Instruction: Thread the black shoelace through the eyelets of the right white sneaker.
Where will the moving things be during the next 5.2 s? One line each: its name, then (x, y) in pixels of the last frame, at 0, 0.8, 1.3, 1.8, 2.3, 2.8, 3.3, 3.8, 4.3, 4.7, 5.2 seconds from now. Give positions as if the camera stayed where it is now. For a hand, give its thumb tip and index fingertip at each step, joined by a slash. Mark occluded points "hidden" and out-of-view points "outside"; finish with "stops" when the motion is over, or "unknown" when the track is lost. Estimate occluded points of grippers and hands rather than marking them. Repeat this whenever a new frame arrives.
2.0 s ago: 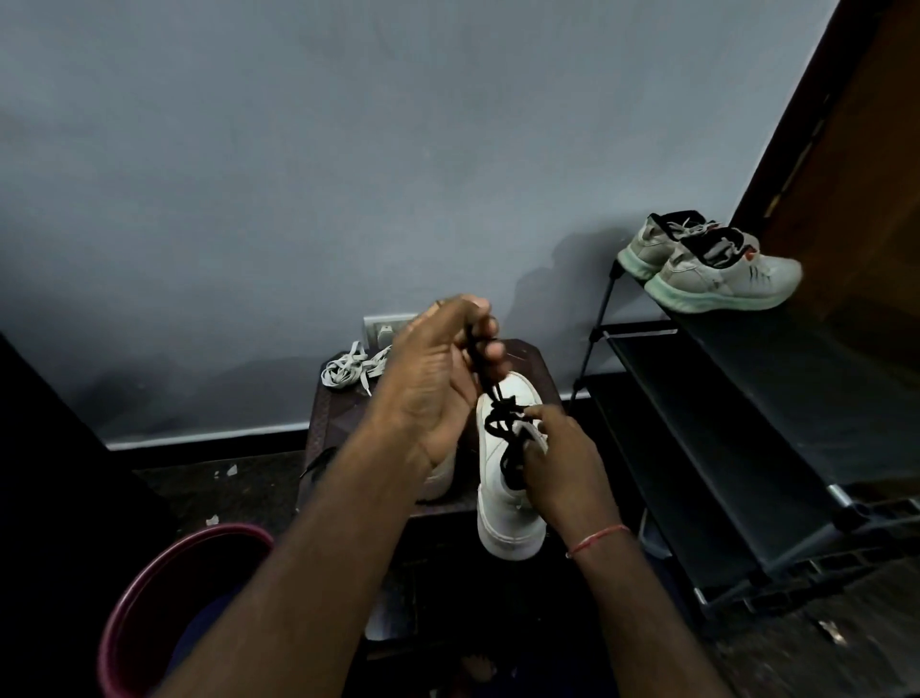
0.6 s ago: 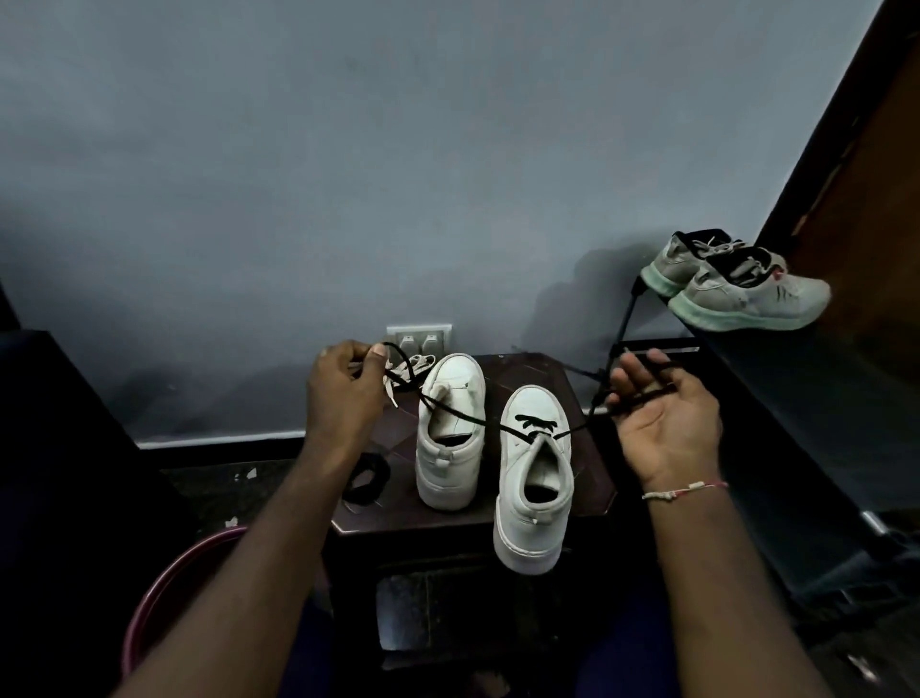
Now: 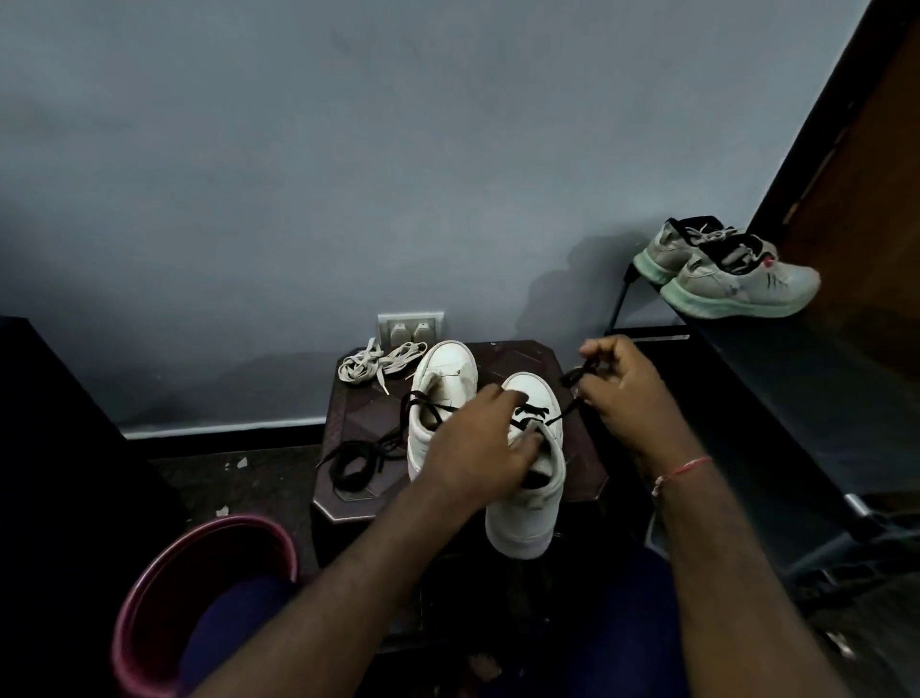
white sneaker with black lacing: (529, 466) (531, 467) (536, 475) (543, 485) (545, 483) (542, 486) (544, 481) (540, 483) (544, 485) (538, 481) (537, 488)
black shoelace: (536, 416) (534, 423) (534, 423) (464, 411) (462, 412) (537, 426) (552, 430) (532, 429) (538, 431) (528, 418) (543, 436)
left hand: (539, 433)/(525, 404) (524, 422)/(510, 427) (517, 439)/(511, 439) (553, 431)/(541, 425) (550, 430)/(541, 431) (545, 430)/(537, 403) (543, 412)/(537, 418) (515, 400)/(520, 389) (533, 431)/(537, 435) (501, 378)/(503, 382) (545, 442)/(539, 437)
right hand: (569, 382)/(575, 364) (553, 436)/(562, 440) (570, 440)/(576, 444) (561, 445)/(562, 442) (561, 442)/(565, 444) (559, 445)/(562, 447) (558, 436)/(564, 444) (560, 447)/(566, 452) (559, 448)/(567, 453) (558, 442)/(565, 452) (558, 449)/(558, 431)

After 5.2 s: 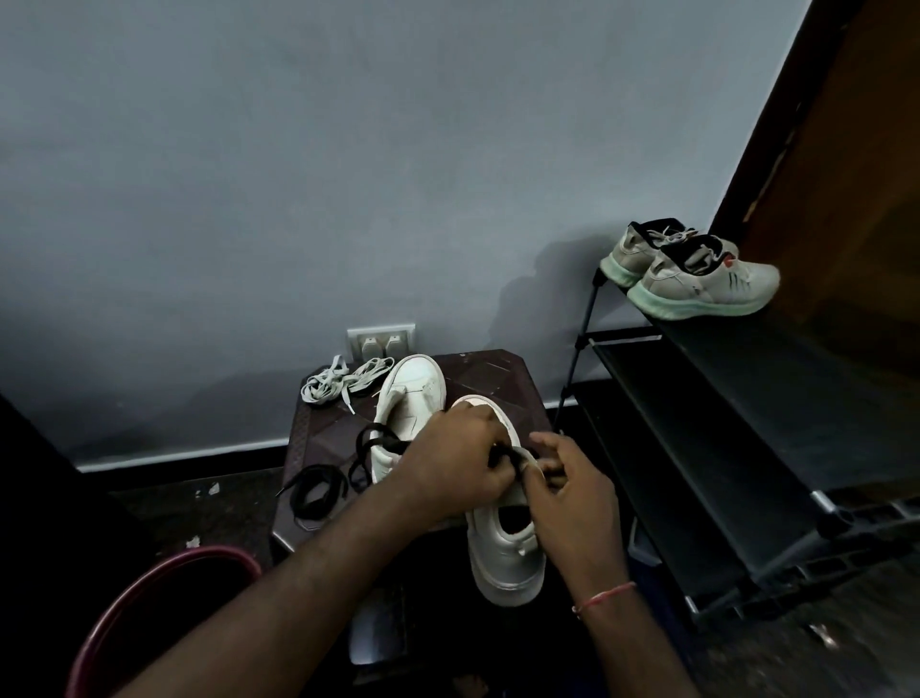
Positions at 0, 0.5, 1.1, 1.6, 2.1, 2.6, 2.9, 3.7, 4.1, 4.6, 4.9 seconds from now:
black shoelace: (503, 453) (494, 449) (485, 439) (422, 418) (506, 444) (499, 443) (497, 444) (507, 454) (490, 444) (500, 446) (499, 446)
left hand: (507, 459)/(504, 453) (505, 436)/(501, 442) (441, 380)/(440, 378) (516, 433)/(507, 436) (499, 434)/(496, 440) (491, 401)/(489, 416) (483, 377)/(474, 391) (501, 449)/(493, 459) (501, 487)/(484, 494) (491, 438)/(483, 376) (506, 474)/(485, 449)
right hand: (524, 464)/(522, 446) (527, 463)/(514, 447) (533, 459)/(525, 443) (529, 458)/(519, 440) (530, 460)/(526, 444) (528, 459)/(524, 444) (530, 457)/(525, 444) (521, 463)/(510, 430) (529, 462)/(515, 446) (520, 470)/(520, 463) (514, 473)/(519, 469)

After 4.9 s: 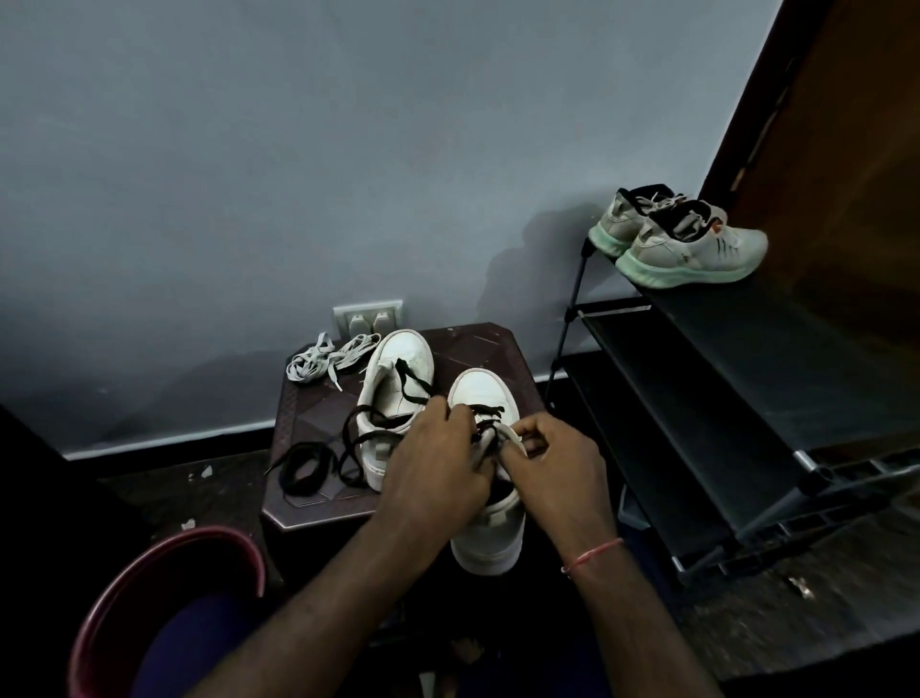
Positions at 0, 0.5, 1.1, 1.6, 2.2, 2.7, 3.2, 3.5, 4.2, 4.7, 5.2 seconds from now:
black shoelace: (486, 416) (486, 416) (471, 415) (482, 413) (492, 416) (470, 415) (486, 411) (471, 410) (466, 407) (490, 409) (466, 408)
left hand: (494, 444)/(472, 420) (469, 430)/(449, 441) (475, 431)/(472, 410) (473, 428)/(469, 423) (475, 432)/(468, 432) (477, 434)/(468, 429) (477, 440)/(468, 427) (478, 433)/(467, 431) (481, 434)/(481, 407) stops
right hand: (502, 443)/(507, 439) (519, 435)/(521, 434) (473, 428)/(480, 429) (492, 425)/(479, 392) (523, 387)/(539, 380) (478, 429)/(480, 418) (510, 410)/(511, 409) (486, 428)/(476, 409) (480, 431)/(480, 422) (560, 375)/(556, 375) (478, 421)/(486, 424)

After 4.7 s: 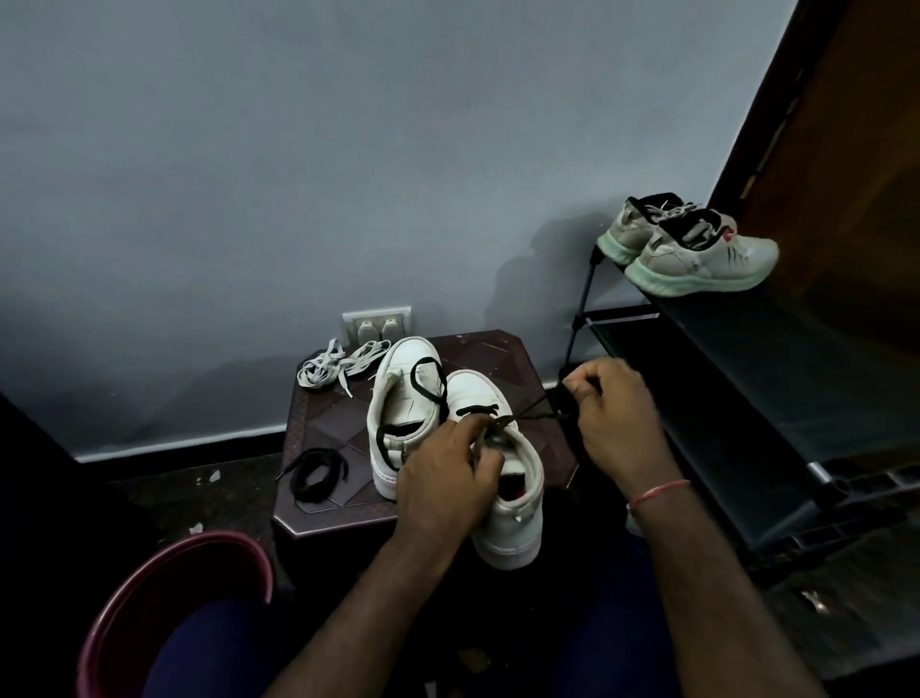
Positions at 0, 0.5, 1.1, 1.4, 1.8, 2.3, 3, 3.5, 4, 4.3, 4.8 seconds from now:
black shoelace: (502, 417) (478, 416) (487, 423) (490, 424) (509, 414) (514, 418) (490, 418) (516, 413) (521, 416) (500, 416) (507, 413)
left hand: (492, 446)/(492, 416) (492, 441)/(488, 414) (494, 444)/(491, 423) (496, 446)/(495, 422) (498, 443)/(496, 413) (495, 447)/(496, 416) (486, 454)/(473, 461) (510, 422)/(515, 412) (506, 410)/(527, 403) (481, 399)/(486, 377) (511, 423)/(519, 404)
right hand: (572, 384)/(569, 384) (490, 430)/(499, 432) (501, 432)/(488, 421) (503, 443)/(490, 429) (566, 351)/(564, 360) (553, 328)/(560, 333) (513, 436)/(517, 437) (513, 449)/(513, 443) (513, 448)/(513, 448) (511, 449)/(514, 447) (514, 455)/(508, 439)

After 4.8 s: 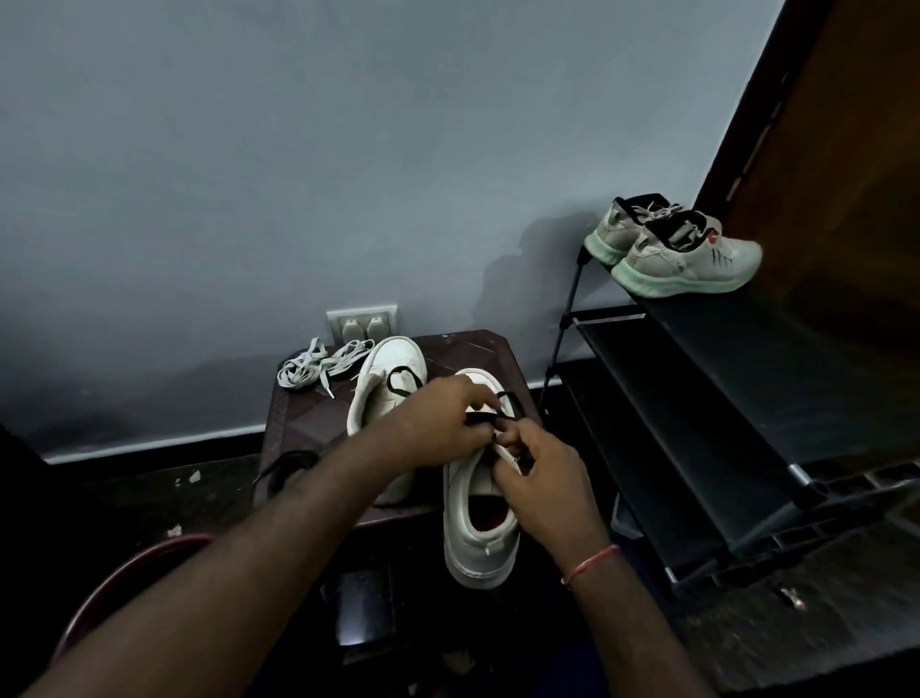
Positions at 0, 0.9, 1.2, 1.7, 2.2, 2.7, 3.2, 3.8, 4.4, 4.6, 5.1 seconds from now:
black shoelace: (490, 416) (499, 420) (495, 420) (474, 419) (469, 420) (500, 427) (496, 418) (486, 417) (489, 424) (480, 418) (480, 426)
left hand: (493, 426)/(503, 406) (487, 412)/(471, 404) (480, 423)/(505, 415) (455, 393)/(478, 373) (411, 298)/(424, 289) (479, 404)/(490, 404) (481, 405)/(507, 392) (470, 388)/(482, 386) (476, 412)/(487, 415) (473, 392)/(491, 385) (468, 407)/(515, 388)

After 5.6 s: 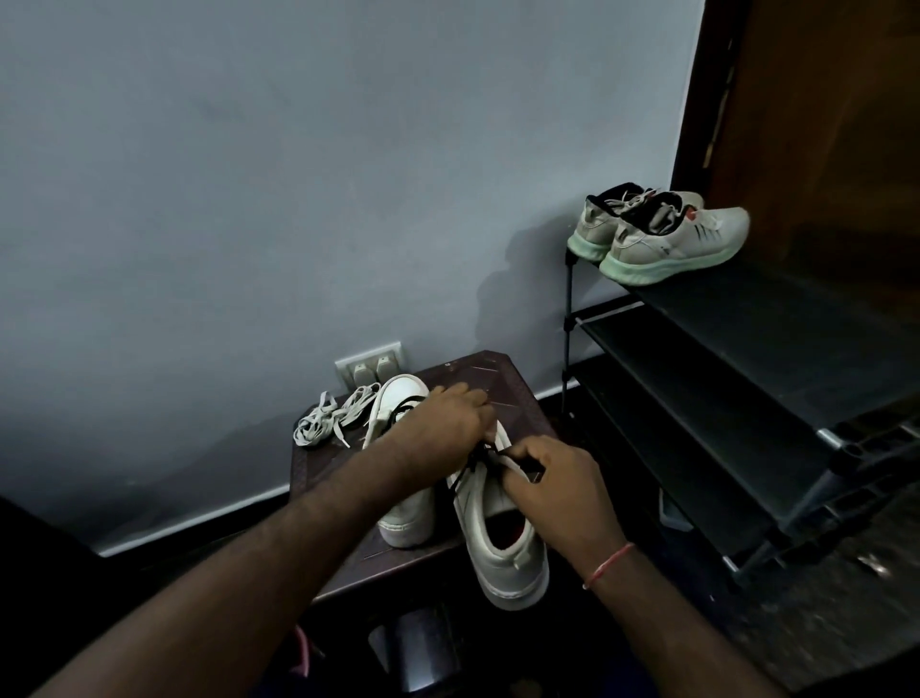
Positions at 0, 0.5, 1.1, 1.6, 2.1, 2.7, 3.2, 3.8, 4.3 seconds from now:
black shoelace: (483, 455) (469, 446) (474, 450) (470, 456) (459, 456) (458, 454) (460, 459) stops
left hand: (482, 425)/(489, 422) (489, 480)/(468, 473) (474, 498)/(461, 507) (480, 525)/(468, 524) (484, 509)/(476, 482) (444, 462)/(445, 484) (472, 480)/(474, 479) (477, 475)/(475, 498) (481, 488)/(473, 504)
right hand: (500, 469)/(500, 466) (504, 433)/(499, 455) (530, 399)/(526, 414) (565, 374)/(558, 394) (508, 506)/(492, 437) (515, 510)/(487, 452) (521, 515)/(493, 471) (519, 512)/(492, 475) (522, 512)/(494, 479)

